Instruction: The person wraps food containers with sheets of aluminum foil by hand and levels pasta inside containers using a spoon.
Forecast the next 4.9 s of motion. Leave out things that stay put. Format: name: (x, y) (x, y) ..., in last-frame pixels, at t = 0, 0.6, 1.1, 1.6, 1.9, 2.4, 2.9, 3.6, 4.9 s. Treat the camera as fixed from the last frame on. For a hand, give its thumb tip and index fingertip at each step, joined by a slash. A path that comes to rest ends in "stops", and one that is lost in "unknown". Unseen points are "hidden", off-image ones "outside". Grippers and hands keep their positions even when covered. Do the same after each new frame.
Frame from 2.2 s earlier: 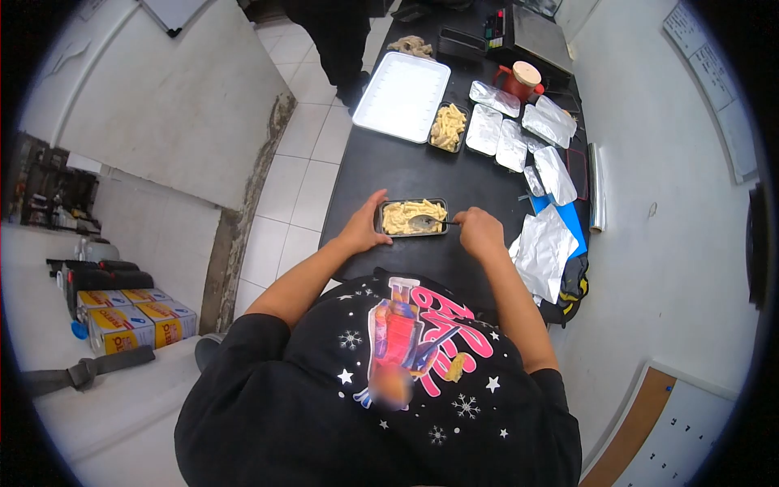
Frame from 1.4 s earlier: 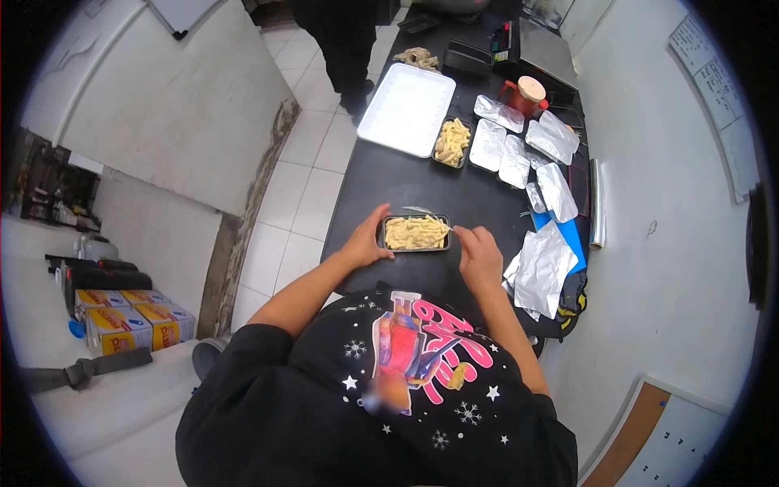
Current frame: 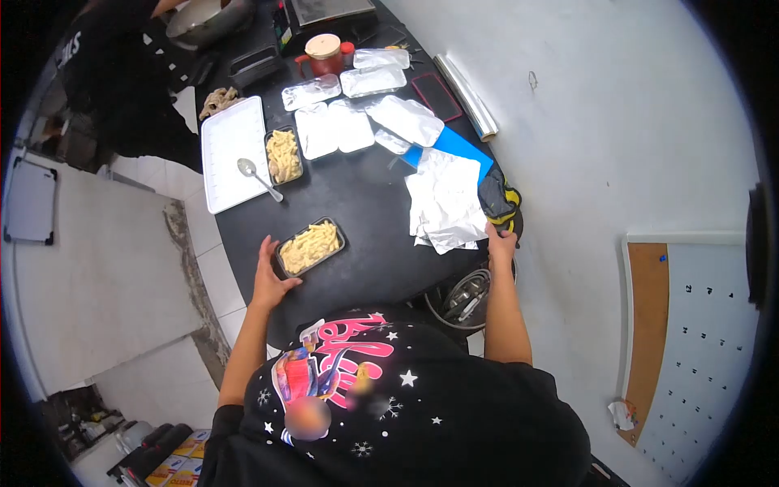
aluminum foil sheet: (450, 201) (291, 216) (270, 240) (301, 246) (305, 250) (301, 251) (300, 245) stops
left hand: (299, 283)/(268, 237) (234, 221)/(255, 214) (257, 244)/(229, 222) (288, 268)/(272, 249) (283, 271)/(264, 255) (325, 260)/(307, 231) (322, 261)/(300, 230) (316, 261)/(293, 229) (307, 272)/(281, 235)
right hand: (487, 226)/(499, 230) (367, 256)/(359, 253) (339, 240)/(332, 240) (350, 228)/(351, 212) (353, 235)/(357, 213) (343, 231)/(338, 214) (311, 245)/(296, 228) (315, 259)/(302, 224) (334, 261)/(312, 215)

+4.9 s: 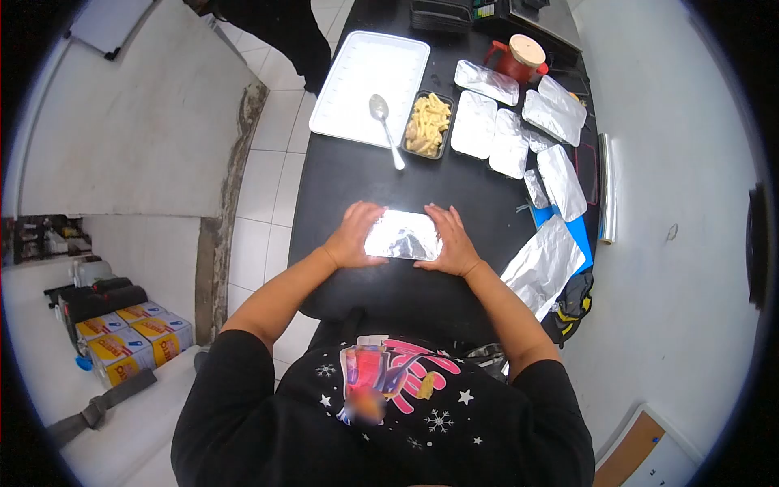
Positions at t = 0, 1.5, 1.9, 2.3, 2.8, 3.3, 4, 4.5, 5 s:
black container of pasta: (403, 235) (404, 217) (407, 222) (407, 221) (408, 224) (411, 222) (407, 220) (396, 228) (398, 232)
aluminum foil sheet: (403, 234) (404, 217) (407, 222) (407, 221) (408, 224) (411, 222) (407, 219) (396, 227) (398, 230)
left hand: (383, 259)/(385, 208) (368, 259)/(359, 193) (401, 247)/(409, 197) (397, 238)/(413, 192) (403, 246)/(428, 191) (393, 250)/(411, 183) (402, 249)/(381, 185) (379, 254)/(375, 202) (374, 253)/(371, 200)
right hand: (417, 266)/(427, 208) (436, 257)/(456, 201) (410, 248)/(419, 197) (408, 239)/(416, 197) (410, 244)/(415, 197) (439, 229)/(468, 190) (437, 214)/(448, 196) (407, 258)/(435, 200) (418, 265)/(438, 204)

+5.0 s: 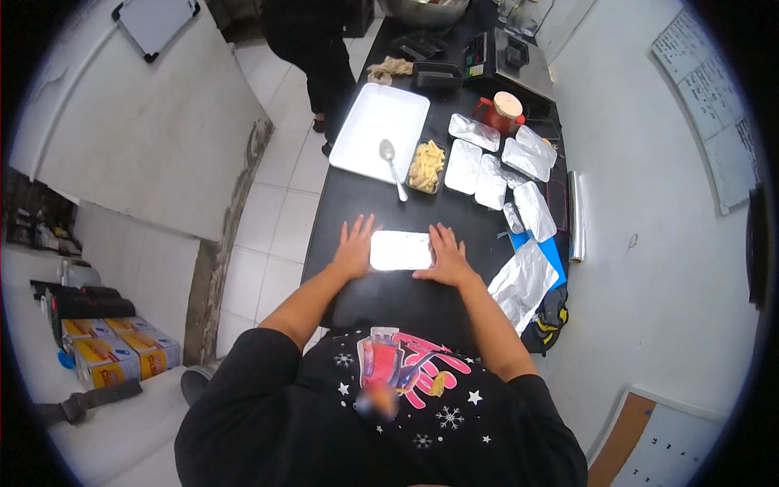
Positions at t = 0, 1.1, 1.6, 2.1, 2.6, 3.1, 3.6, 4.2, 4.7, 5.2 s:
black container of pasta: (402, 251) (416, 235) (480, 149) (472, 143) (474, 155) (501, 164) (562, 144) (484, 132) (473, 130) (472, 125)
aluminum foil sheet: (402, 250) (416, 234) (480, 148) (472, 142) (474, 154) (501, 163) (562, 143) (484, 132) (473, 129) (472, 124)
right hand: (418, 278)/(435, 229) (422, 255)/(420, 221) (472, 164)/(490, 145) (471, 158)/(473, 129) (476, 172)/(479, 143) (500, 184)/(508, 156) (556, 155)/(570, 139) (472, 132)/(493, 130) (461, 126)/(483, 127) (460, 121)/(481, 121)

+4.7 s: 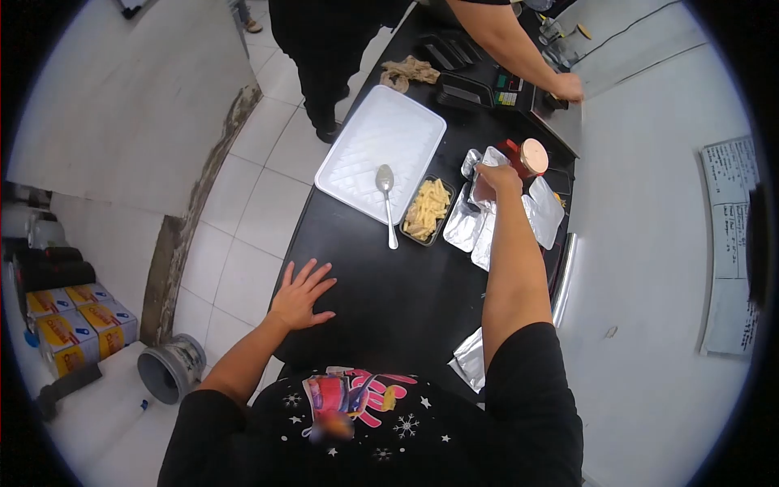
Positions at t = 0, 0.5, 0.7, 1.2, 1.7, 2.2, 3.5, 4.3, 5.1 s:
black container of pasta: (489, 178) (490, 170) (497, 173) (490, 203) (496, 179) stops
aluminum foil sheet: (489, 177) (490, 169) (497, 171) (490, 202) (496, 178) stops
right hand: (478, 170)/(499, 174) (477, 162)/(500, 165) (481, 173)/(508, 167) (481, 221)/(498, 189) (481, 180)/(510, 169) (476, 165)/(504, 165) (391, 365)/(408, 332) (393, 366)/(409, 335) (396, 356)/(405, 334)

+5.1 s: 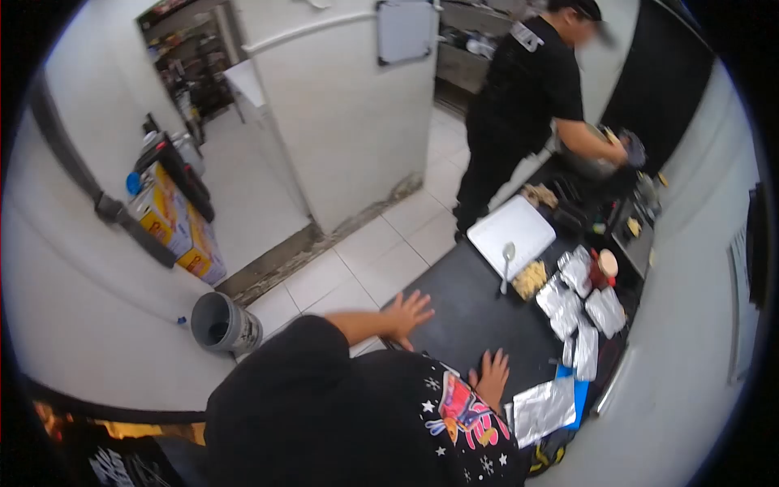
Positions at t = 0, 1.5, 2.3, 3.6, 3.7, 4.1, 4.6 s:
left hand: (408, 350)/(433, 312) (398, 362)/(411, 344) (389, 357)/(406, 346) (298, 386)/(298, 372) (295, 388)/(295, 374) (295, 385)/(294, 370) (294, 370)/(292, 361)
right hand: (472, 372)/(489, 351) (451, 355)/(457, 338) (442, 353)/(451, 335) (444, 362)/(457, 348) (444, 363)/(457, 349) (476, 374)/(487, 362) (467, 379)/(482, 369)

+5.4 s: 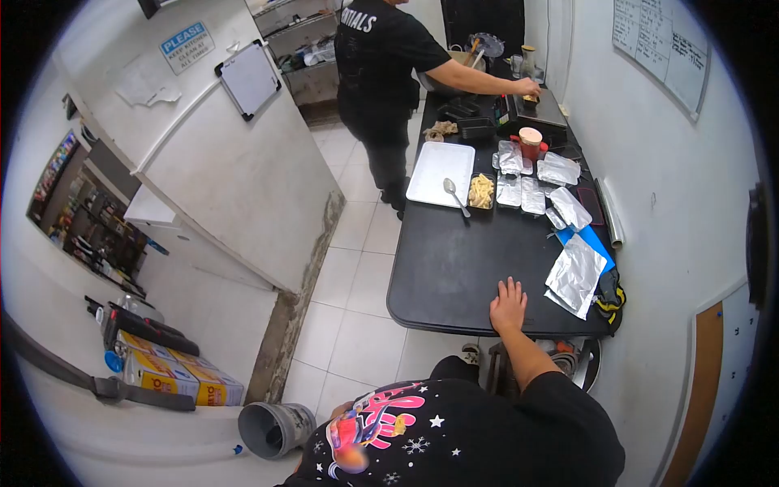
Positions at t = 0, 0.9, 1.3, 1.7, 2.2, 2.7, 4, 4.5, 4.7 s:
left hand: (362, 406)/(357, 402) (376, 381)/(370, 377) (384, 312)/(366, 299) (412, 294)/(387, 281) (407, 284)/(386, 281) stops

